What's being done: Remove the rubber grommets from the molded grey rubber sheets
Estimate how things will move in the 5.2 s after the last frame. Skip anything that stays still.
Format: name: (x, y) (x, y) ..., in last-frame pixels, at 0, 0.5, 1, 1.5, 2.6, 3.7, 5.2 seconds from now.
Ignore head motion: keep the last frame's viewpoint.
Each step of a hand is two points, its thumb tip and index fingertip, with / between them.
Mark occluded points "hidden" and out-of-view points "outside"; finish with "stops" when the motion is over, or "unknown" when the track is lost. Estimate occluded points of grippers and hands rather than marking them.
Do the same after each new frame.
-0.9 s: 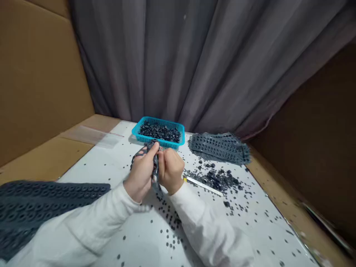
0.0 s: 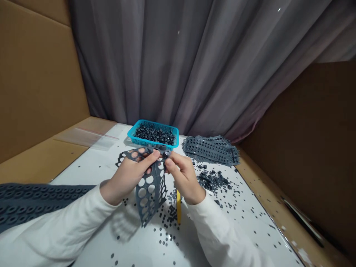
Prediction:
grey perforated rubber sheet: (148, 178) (151, 181) (142, 181) (144, 174) (141, 168) (150, 175) (157, 159)
small black rubber grommet: hidden (169, 160) (186, 147) (178, 154) (181, 163) hidden hidden
left hand: (160, 150)/(154, 162) (167, 161)/(165, 165) (162, 157)/(159, 159) (160, 153)/(158, 157) (155, 150)/(150, 154) (162, 172)/(161, 175) unknown
right hand: (168, 159)/(169, 172) (172, 160)/(171, 162) (187, 147)/(183, 149) (181, 147)/(173, 153) (183, 150)/(175, 149) (163, 172)/(176, 177) (167, 137)/(161, 144)

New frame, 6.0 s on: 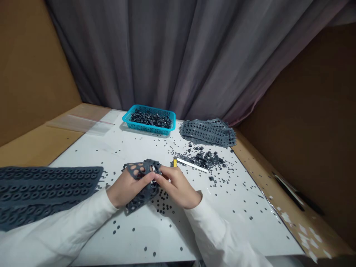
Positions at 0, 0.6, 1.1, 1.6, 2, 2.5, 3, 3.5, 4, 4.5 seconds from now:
grey perforated rubber sheet: (142, 180) (142, 181) (144, 171) (143, 175) (142, 183) (142, 182) (142, 182) (139, 182) (140, 182) (141, 184)
small black rubber grommet: hidden hidden hidden hidden hidden hidden (162, 164) (169, 159) (175, 159) hidden
left hand: (154, 172)/(155, 179) (153, 164)/(153, 165) (155, 149)/(154, 151) (155, 153)/(155, 157) (153, 170)/(152, 170) (155, 177)/(148, 177) (152, 178)/(150, 176) (146, 169)/(146, 165) (146, 168)/(145, 162) (152, 172)/(152, 168)
right hand: (155, 174)/(163, 183) (154, 175)/(157, 187) (154, 166)/(155, 174) (155, 166)/(155, 177) (165, 171)/(160, 168) (160, 170)/(158, 171) (164, 163)/(164, 165) (172, 159)/(170, 159) (179, 159)/(179, 157) (149, 178)/(158, 176)

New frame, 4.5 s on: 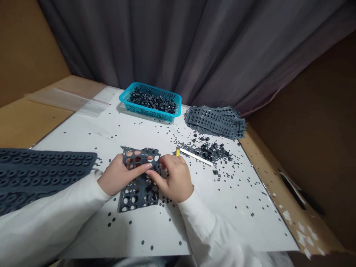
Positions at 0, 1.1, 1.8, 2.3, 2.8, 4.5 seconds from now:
grey perforated rubber sheet: (140, 178) (159, 118) (130, 117) (143, 121) (146, 133) (109, 99)
left hand: (152, 165)/(152, 159) (151, 82)/(156, 96) (152, 114)/(151, 110) (154, 122)/(155, 117) (157, 126)/(154, 128) (117, 77)/(115, 91)
right hand: (149, 171)/(159, 169) (190, 103)/(178, 108) (185, 114)/(170, 113) (181, 114)/(163, 118) (160, 134)/(166, 137) (174, 106)/(168, 114)

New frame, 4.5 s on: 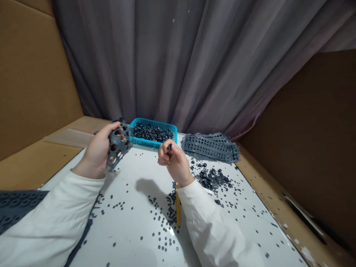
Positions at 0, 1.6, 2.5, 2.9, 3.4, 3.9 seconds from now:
grey perforated rubber sheet: (119, 142) (136, 178) (141, 180) (139, 183) (137, 178) (153, 185)
left hand: (127, 126)/(124, 135) (148, 150)/(147, 159) (158, 158)/(152, 164) (151, 152)/(140, 162) (161, 152)/(154, 169) (158, 146)/(150, 162)
right hand: (170, 143)/(166, 149) (177, 144)/(174, 162) (159, 164)/(166, 178) (165, 150)/(161, 165) (158, 164)/(163, 172) (167, 153)/(160, 162)

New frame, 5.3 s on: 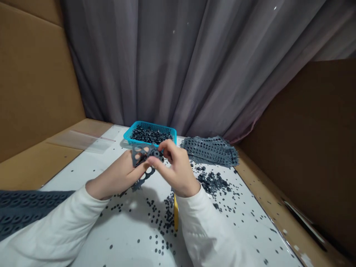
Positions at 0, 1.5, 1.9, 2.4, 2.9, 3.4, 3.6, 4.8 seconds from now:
grey perforated rubber sheet: (144, 162) (145, 151) (141, 160) (139, 155) (141, 154) (145, 162) (138, 157) (135, 160)
left hand: (154, 160)/(149, 167) (153, 148)/(156, 147) (155, 154)/(155, 162) (141, 140)/(139, 151) (151, 153)/(149, 161) (145, 148)/(136, 160) (135, 141)/(129, 154) (145, 154)/(143, 163)
right hand: (154, 156)/(161, 153) (170, 141)/(166, 149) (154, 158)/(168, 174) (177, 140)/(169, 149) (158, 157)/(159, 162) (163, 146)/(162, 157) (172, 137)/(170, 147) (142, 160)/(153, 165)

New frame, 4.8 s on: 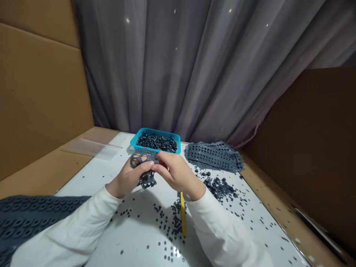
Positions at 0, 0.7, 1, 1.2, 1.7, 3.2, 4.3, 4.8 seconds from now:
grey perforated rubber sheet: (145, 165) (147, 166) (151, 166) (151, 169) (147, 189) (155, 181) (156, 182) (151, 171)
small black rubber grommet: hidden hidden hidden hidden hidden hidden (169, 152) (186, 145)
left hand: (153, 159)/(151, 168) (148, 151)/(145, 161) (156, 159)/(158, 166) (158, 172)/(163, 171) (157, 160)/(150, 166) (160, 157)/(154, 166) (154, 154)/(153, 152) (146, 146)/(145, 152)
right hand: (151, 165)/(161, 170) (176, 142)/(171, 155) (177, 145)/(173, 145) (168, 154)/(169, 161) (159, 167)/(167, 172) (160, 158)/(164, 168) (173, 150)/(167, 160) (193, 141)/(182, 153)

